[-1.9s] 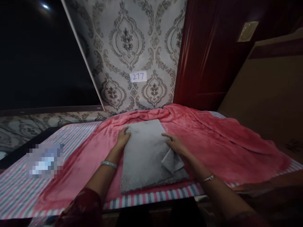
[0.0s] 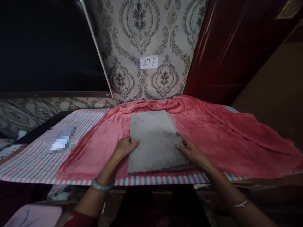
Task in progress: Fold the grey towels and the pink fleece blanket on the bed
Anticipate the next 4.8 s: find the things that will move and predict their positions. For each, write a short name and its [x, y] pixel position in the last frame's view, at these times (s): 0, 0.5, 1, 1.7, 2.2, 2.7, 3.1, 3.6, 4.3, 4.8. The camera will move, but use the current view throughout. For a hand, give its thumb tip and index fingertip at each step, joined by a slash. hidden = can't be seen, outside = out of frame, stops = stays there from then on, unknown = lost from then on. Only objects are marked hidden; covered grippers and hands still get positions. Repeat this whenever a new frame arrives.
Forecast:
left hand: [139, 139]/[134, 143] [136, 135]/[134, 137] [134, 120]/[131, 122] [155, 156]/[154, 139] [153, 158]/[154, 140] [154, 167]/[163, 158] [153, 174]/[161, 158] [150, 172]/[162, 156] [150, 158]/[156, 147] [164, 128]/[166, 122]
right hand: [176, 145]/[175, 133] [174, 144]/[172, 132] [170, 138]/[167, 128] [148, 126]/[145, 120] [150, 121]/[147, 115] [134, 125]/[130, 120] [135, 119]/[132, 115] [154, 122]/[152, 117] [154, 141]/[149, 130] [157, 160]/[151, 145]

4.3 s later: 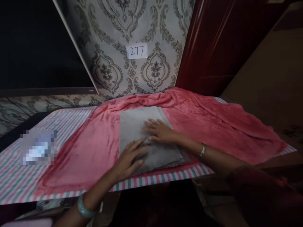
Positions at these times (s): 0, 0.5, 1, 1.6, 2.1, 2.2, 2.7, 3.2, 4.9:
left hand: [144, 160]/[149, 146] [157, 125]/[159, 117] [158, 114]/[156, 107] [137, 124]/[141, 118] [139, 123]/[141, 116] [139, 120]/[141, 114] [136, 116]/[136, 111] [146, 150]/[149, 136] [124, 144]/[120, 132]
right hand: [147, 139]/[141, 129] [151, 160]/[145, 144] [153, 164]/[146, 146] [148, 159]/[141, 147] [131, 171]/[120, 160] [131, 171]/[120, 160] [129, 170]/[119, 160] [161, 149]/[156, 137] [158, 154]/[146, 139]

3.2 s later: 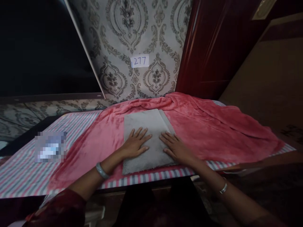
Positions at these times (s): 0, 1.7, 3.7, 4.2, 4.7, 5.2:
left hand: [148, 149]/[152, 137] [129, 141]/[125, 132] [127, 133]/[126, 131] [148, 122]/[145, 114] [147, 125]/[142, 119] [133, 121]/[128, 116]
right hand: [163, 149]/[158, 137] [160, 152]/[148, 138] [173, 129]/[171, 126] [164, 117]/[162, 111] [159, 125]/[158, 119] [159, 124]/[158, 118]

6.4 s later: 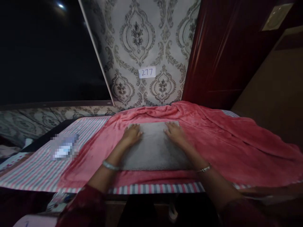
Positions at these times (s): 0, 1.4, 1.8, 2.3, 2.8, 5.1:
left hand: [140, 132]/[140, 126] [148, 138]/[145, 130] [139, 141]/[137, 134] [156, 158]/[151, 144] [129, 151]/[129, 145] [135, 130]/[133, 129]
right hand: [165, 130]/[165, 123] [164, 129]/[165, 124] [168, 130]/[168, 125] [172, 152]/[169, 141] [172, 149]/[170, 139] [177, 126]/[178, 122]

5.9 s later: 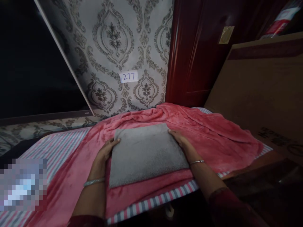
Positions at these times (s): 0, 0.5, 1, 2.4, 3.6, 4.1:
left hand: [123, 140]/[121, 139] [125, 144]/[122, 139] [122, 156]/[120, 155] [122, 146]/[120, 138] [153, 157]/[147, 145] [133, 168]/[125, 157]
right hand: [167, 131]/[167, 135] [169, 143]/[166, 138] [175, 146]/[170, 139] [163, 135]/[162, 126] [161, 145]/[158, 137] [162, 149]/[158, 140]

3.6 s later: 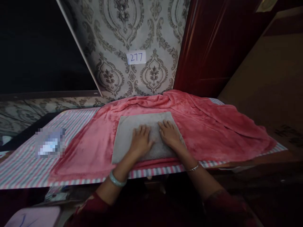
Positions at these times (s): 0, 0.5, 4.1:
left hand: [150, 137]/[147, 127] [132, 144]/[126, 135] [129, 128]/[130, 124]
right hand: [160, 129]/[159, 122] [161, 132]/[159, 124] [178, 141]/[171, 140]

